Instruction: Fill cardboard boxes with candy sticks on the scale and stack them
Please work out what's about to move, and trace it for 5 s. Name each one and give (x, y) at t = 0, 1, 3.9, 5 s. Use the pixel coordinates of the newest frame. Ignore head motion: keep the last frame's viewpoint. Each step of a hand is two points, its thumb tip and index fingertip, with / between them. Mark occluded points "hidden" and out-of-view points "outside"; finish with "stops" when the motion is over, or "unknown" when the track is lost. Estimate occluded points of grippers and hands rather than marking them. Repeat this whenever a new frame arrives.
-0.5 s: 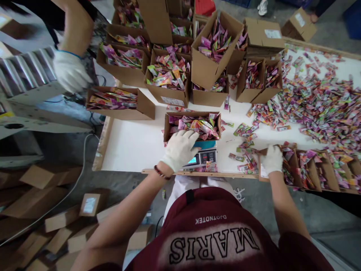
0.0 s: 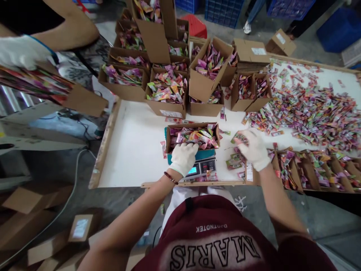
open cardboard box of candy sticks: (271, 169) (254, 151) (191, 133) hidden
open cardboard box of candy sticks: (302, 170) (302, 170) (302, 170) (233, 134)
right hand: (234, 142)/(235, 137) (255, 167)/(253, 165) (234, 164)/(236, 161) (238, 151)/(234, 151)

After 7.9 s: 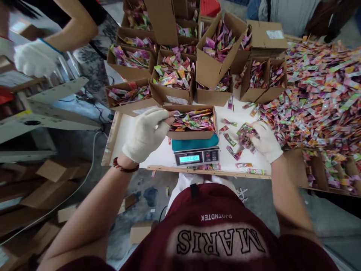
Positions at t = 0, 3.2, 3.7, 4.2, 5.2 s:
open cardboard box of candy sticks: (307, 168) (307, 168) (303, 165) (261, 130) (189, 123)

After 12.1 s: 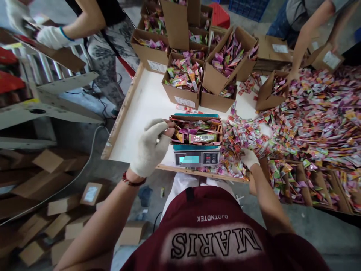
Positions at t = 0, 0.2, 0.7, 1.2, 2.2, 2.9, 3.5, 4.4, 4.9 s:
open cardboard box of candy sticks: (196, 132) (196, 132) (196, 132) (196, 132) (196, 132) (196, 132) (196, 132) (137, 98) (141, 89)
handful of candy sticks: hidden (249, 145) (232, 133) (225, 124) hidden hidden hidden hidden hidden
left hand: (172, 130)/(175, 129) (180, 130)/(183, 130) (163, 134)/(166, 130) (168, 131)/(174, 129) unknown
right hand: (236, 151)/(238, 147) (242, 148)/(242, 147) (234, 130)/(232, 131) (227, 123)/(225, 123) (262, 179)/(271, 173) (241, 165)/(242, 162) (246, 148)/(245, 142) (251, 150)/(250, 146) (234, 133)/(234, 133)

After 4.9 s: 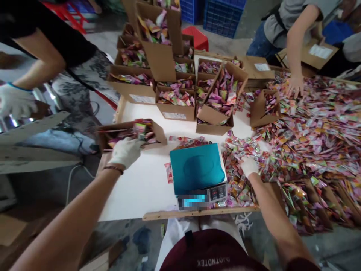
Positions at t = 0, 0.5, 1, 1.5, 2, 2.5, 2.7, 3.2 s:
open cardboard box of candy sticks: (131, 135) (134, 138) (134, 115) (126, 120) hidden hidden hidden hidden
open cardboard box of candy sticks: (285, 205) (285, 205) (282, 205) (200, 169) (202, 180) stops
left hand: (142, 146)/(142, 147) (144, 149)/(148, 143) (144, 123)/(144, 123) (154, 170)/(160, 159) (147, 209)/(152, 189) (165, 197)/(160, 179) (185, 181)/(183, 165) (201, 183)/(200, 180)
right hand: (240, 161)/(240, 160) (197, 145)/(195, 136) (281, 201)/(279, 200) (204, 186)/(201, 186) unknown

